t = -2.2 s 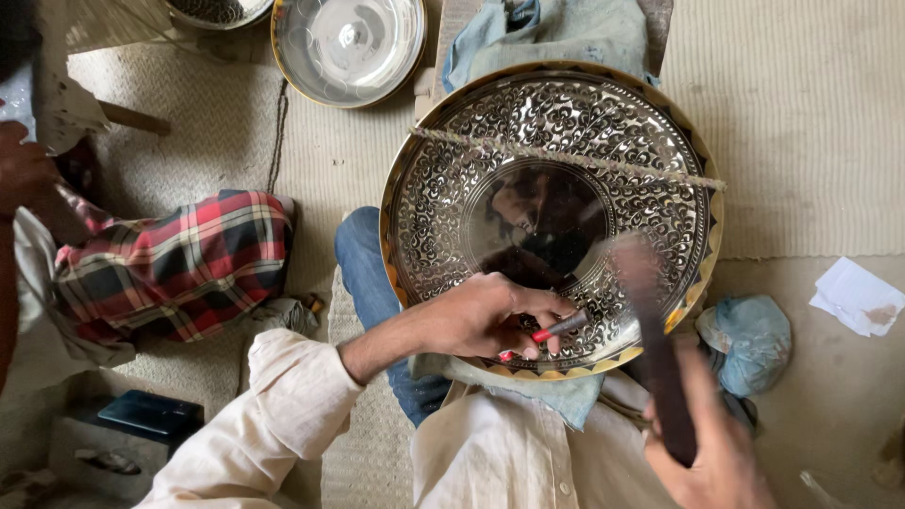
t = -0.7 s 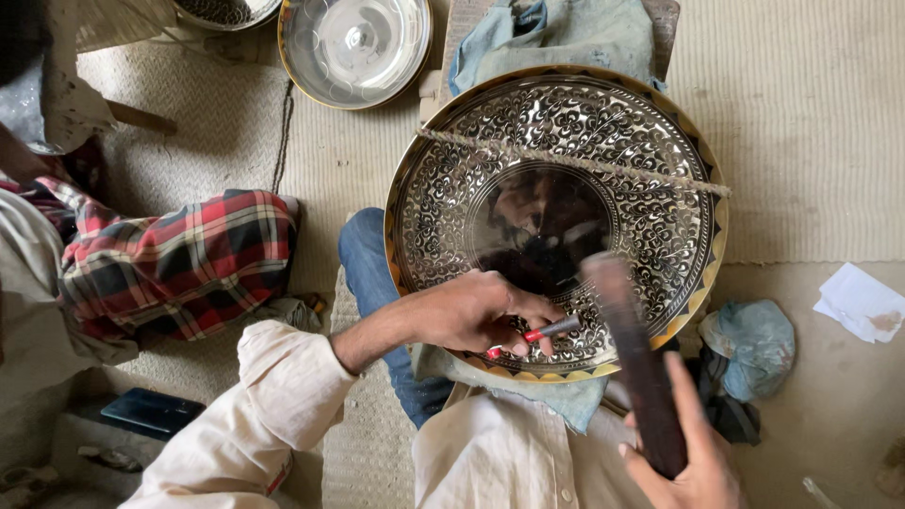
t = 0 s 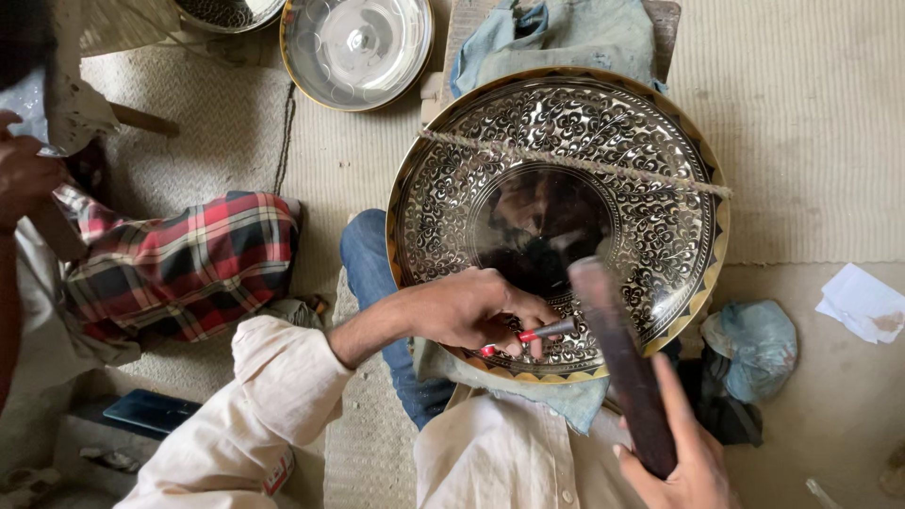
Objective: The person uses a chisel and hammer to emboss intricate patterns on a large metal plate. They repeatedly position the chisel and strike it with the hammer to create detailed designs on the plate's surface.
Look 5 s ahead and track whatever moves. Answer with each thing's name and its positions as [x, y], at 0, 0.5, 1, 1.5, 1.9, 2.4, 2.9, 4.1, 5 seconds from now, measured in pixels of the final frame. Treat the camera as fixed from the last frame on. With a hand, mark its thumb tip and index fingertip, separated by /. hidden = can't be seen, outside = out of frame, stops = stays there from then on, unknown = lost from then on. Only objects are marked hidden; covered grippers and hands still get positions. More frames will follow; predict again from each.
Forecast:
small chisel with red tape: [532, 335] [529, 335] [526, 330] [525, 331] [523, 327] [523, 330] [518, 325] [549, 268] [570, 298]
dark wooden mallet stick: [625, 368] [652, 361] [662, 353] [630, 370] [664, 360] [607, 377] [611, 377] [775, 367] [776, 307]
left hand: [515, 349]/[566, 329] [511, 348]/[558, 330] [514, 344]/[546, 335] [508, 347]/[550, 332] [511, 345]/[551, 329] [507, 348]/[542, 338] [508, 344]/[544, 335] [555, 289]/[564, 243] [559, 309]/[584, 268]
right hand: [626, 449]/[674, 364] [626, 439]/[684, 356] [625, 444]/[688, 353] [613, 449]/[656, 369] [617, 441]/[688, 357] [610, 457]/[643, 382] [600, 457]/[644, 377] [668, 359]/[745, 324] [749, 379]/[802, 345]

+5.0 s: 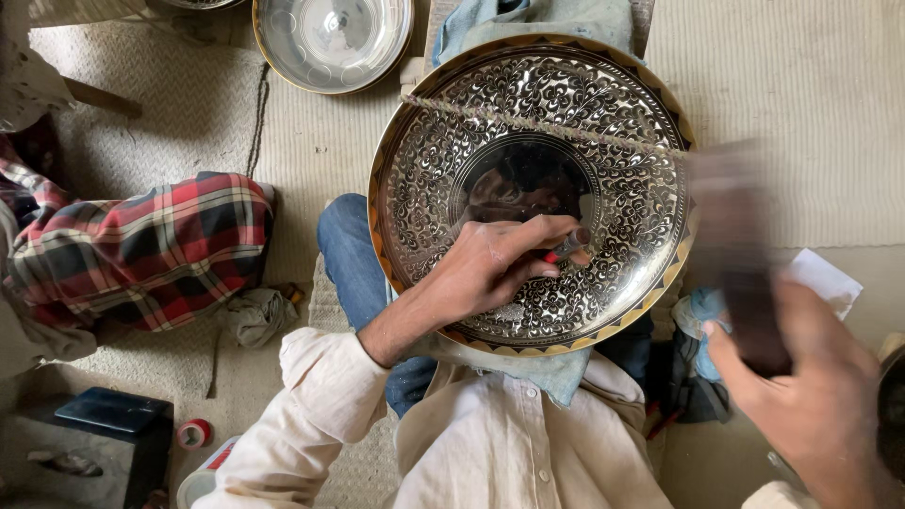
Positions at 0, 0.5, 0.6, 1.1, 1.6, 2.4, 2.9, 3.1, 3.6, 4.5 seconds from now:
small chisel with red tape: [559, 253] [558, 252] [558, 251] [554, 250] [553, 252] [550, 253] [547, 255] [546, 254] [544, 255] [540, 262]
dark wooden mallet stick: [744, 259] [677, 263] [708, 245] [678, 254] [703, 242] [696, 249] [685, 254] [686, 253] [669, 262] [710, 273]
left hand: [546, 267]/[573, 221] [549, 266]/[575, 218] [552, 267]/[576, 219] [545, 264]/[572, 218] [547, 269]/[571, 225] [544, 270]/[574, 230] [544, 275]/[573, 230] [543, 273]/[572, 228] [535, 274]/[570, 232] [534, 280]/[570, 244]
right hand: [721, 329]/[768, 291] [728, 330]/[730, 247] [722, 325]/[762, 235] [725, 324]/[735, 233] [724, 316]/[758, 225] [719, 319]/[747, 226] [725, 316]/[739, 223] [721, 316]/[735, 224] [725, 320]/[713, 241] [684, 337]/[733, 245]

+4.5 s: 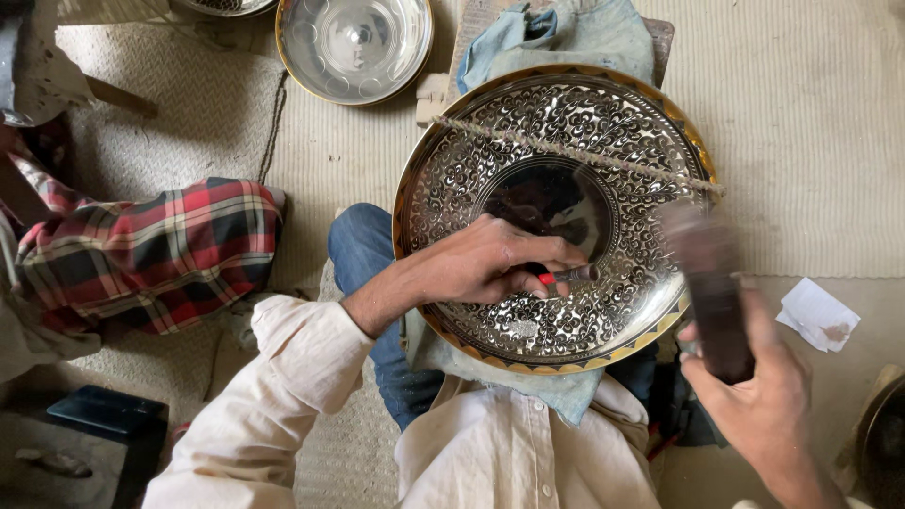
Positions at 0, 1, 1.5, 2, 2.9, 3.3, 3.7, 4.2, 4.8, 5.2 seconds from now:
dark wooden mallet stick: [713, 294] [720, 303] [658, 319] [724, 325] [653, 330] [656, 333] [666, 341] [683, 345] [692, 347] [663, 342]
left hand: [550, 294]/[589, 260] [532, 291]/[583, 262] [527, 288]/[588, 264] [513, 289]/[582, 274] [514, 290]/[579, 275] [512, 287]/[578, 278] [510, 286]/[578, 278] [508, 283]/[581, 277] [514, 288]/[579, 285] [523, 296]/[576, 287]
right hand: [686, 355]/[736, 270] [672, 364]/[718, 298] [685, 372]/[700, 313] [674, 377]/[731, 315] [677, 388]/[695, 327] [672, 391]/[696, 327] [670, 389]/[706, 330] [669, 390]/[737, 337] [672, 387]/[724, 339] [675, 380]/[717, 336]

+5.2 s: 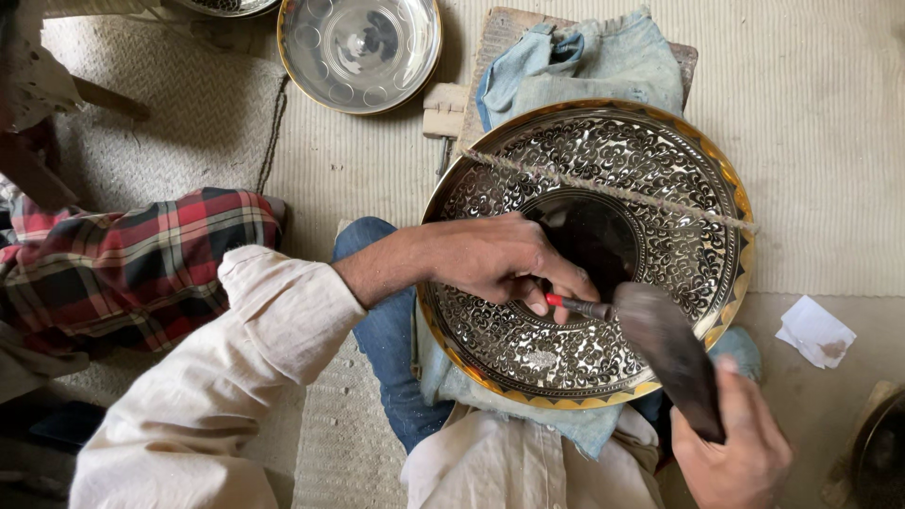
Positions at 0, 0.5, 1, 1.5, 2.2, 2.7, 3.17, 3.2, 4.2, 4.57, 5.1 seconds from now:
large engraved metal plate: [585, 253] [585, 253] [585, 253] [587, 248] [579, 249] [573, 246] [554, 241] [553, 240] [538, 248] stops
small chisel with red tape: [567, 303] [564, 302] [567, 295] [441, 150] [407, 309] [404, 227] [470, 308] [489, 316] [611, 318] stops
dark wooden mallet stick: [672, 358] [712, 362] [664, 358] [702, 364] [848, 200] [790, 295] [759, 324] [754, 322] [835, 230] [704, 292] [714, 263]
left hand: [542, 313]/[598, 305] [538, 311]/[604, 304] [537, 300]/[609, 295] [436, 163]/[449, 119] [426, 315]/[423, 280] [407, 229]/[407, 207] [493, 316]/[485, 292] [521, 330]/[506, 298] [622, 337]/[606, 278] stops
right hand: [681, 394]/[728, 355] [684, 405]/[752, 359] [676, 402]/[713, 360] [631, 391]/[681, 359] [741, 257]/[804, 227] [683, 333]/[730, 318] [674, 333]/[731, 312] [666, 335]/[723, 314] [778, 335]/[856, 208] [783, 345]/[734, 255] [769, 335]/[731, 232]

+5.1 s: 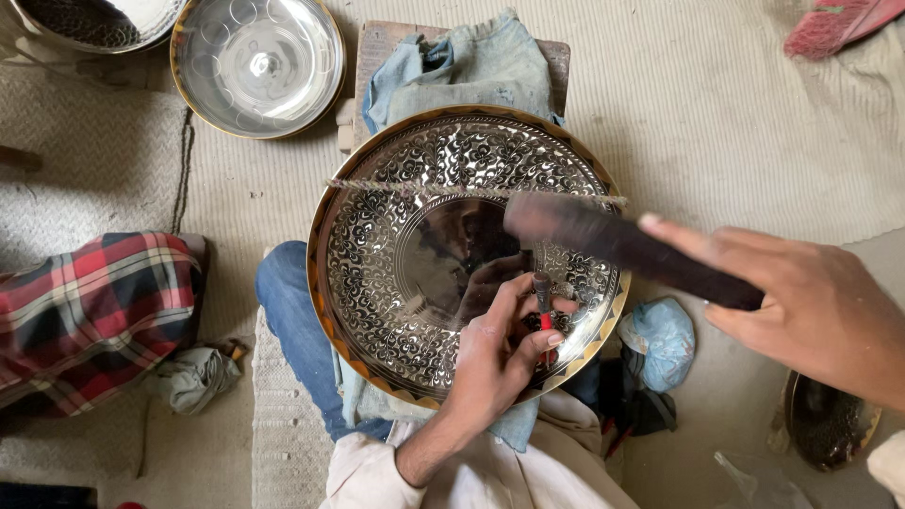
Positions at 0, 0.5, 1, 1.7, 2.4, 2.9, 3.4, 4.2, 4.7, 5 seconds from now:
small chisel with red tape: [546, 317] [546, 318] [549, 317] [551, 325] [548, 327] [550, 328] [549, 329] [546, 333] stops
dark wooden mallet stick: [636, 249] [633, 234] [647, 244] [626, 286] [625, 282] [648, 256] [629, 279] [640, 268] [621, 291] [614, 301]
left hand: [560, 332]/[540, 276] [558, 335]/[543, 280] [558, 337]/[545, 283] [557, 342]/[553, 289] [555, 344]/[551, 291] [553, 341]/[553, 293] [551, 346]/[553, 294] [548, 346]/[554, 295] [545, 351]/[552, 302] [540, 350]/[553, 301]
right hand: [694, 311]/[646, 218] [687, 315]/[640, 224] [700, 307]/[662, 216] [686, 332]/[639, 251] [692, 340]/[651, 253] [688, 345]/[656, 247] [689, 345]/[667, 236] [675, 359]/[657, 263] [670, 359]/[656, 252] [666, 366]/[645, 271]

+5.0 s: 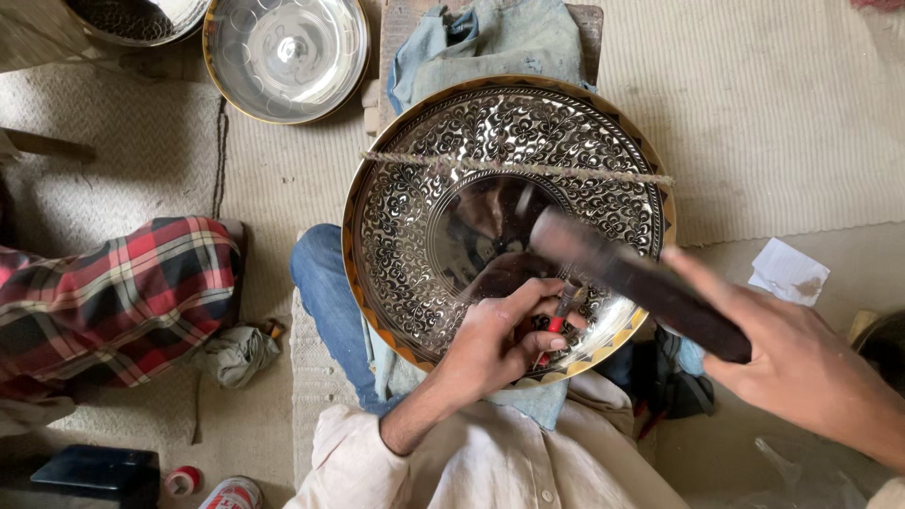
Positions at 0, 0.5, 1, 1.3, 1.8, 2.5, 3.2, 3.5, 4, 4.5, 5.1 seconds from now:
small chisel with red tape: [557, 322] [555, 323] [553, 325] [549, 328] [547, 329] [541, 330] [540, 328] [537, 333] stops
dark wooden mallet stick: [642, 286] [663, 265] [648, 282] [635, 300] [643, 289] [656, 285] [660, 291] [617, 325] [621, 320] [634, 315] [614, 328]
left hand: [556, 337]/[569, 286] [555, 339]/[567, 290] [549, 337]/[567, 288] [547, 341]/[564, 292] [539, 341]/[565, 296] [532, 343]/[564, 297] [531, 347]/[560, 304] [527, 348]/[561, 306] [521, 346]/[555, 304] [504, 345]/[554, 308] [503, 347]/[553, 310]
right hand: [699, 356]/[677, 253] [699, 356]/[684, 246] [682, 362]/[676, 250] [689, 375]/[665, 272] [684, 372]/[675, 266] [673, 378]/[672, 276] [667, 382]/[673, 280] [662, 390]/[669, 292] [652, 399]/[656, 301] [646, 399]/[663, 294] [640, 405]/[667, 305]

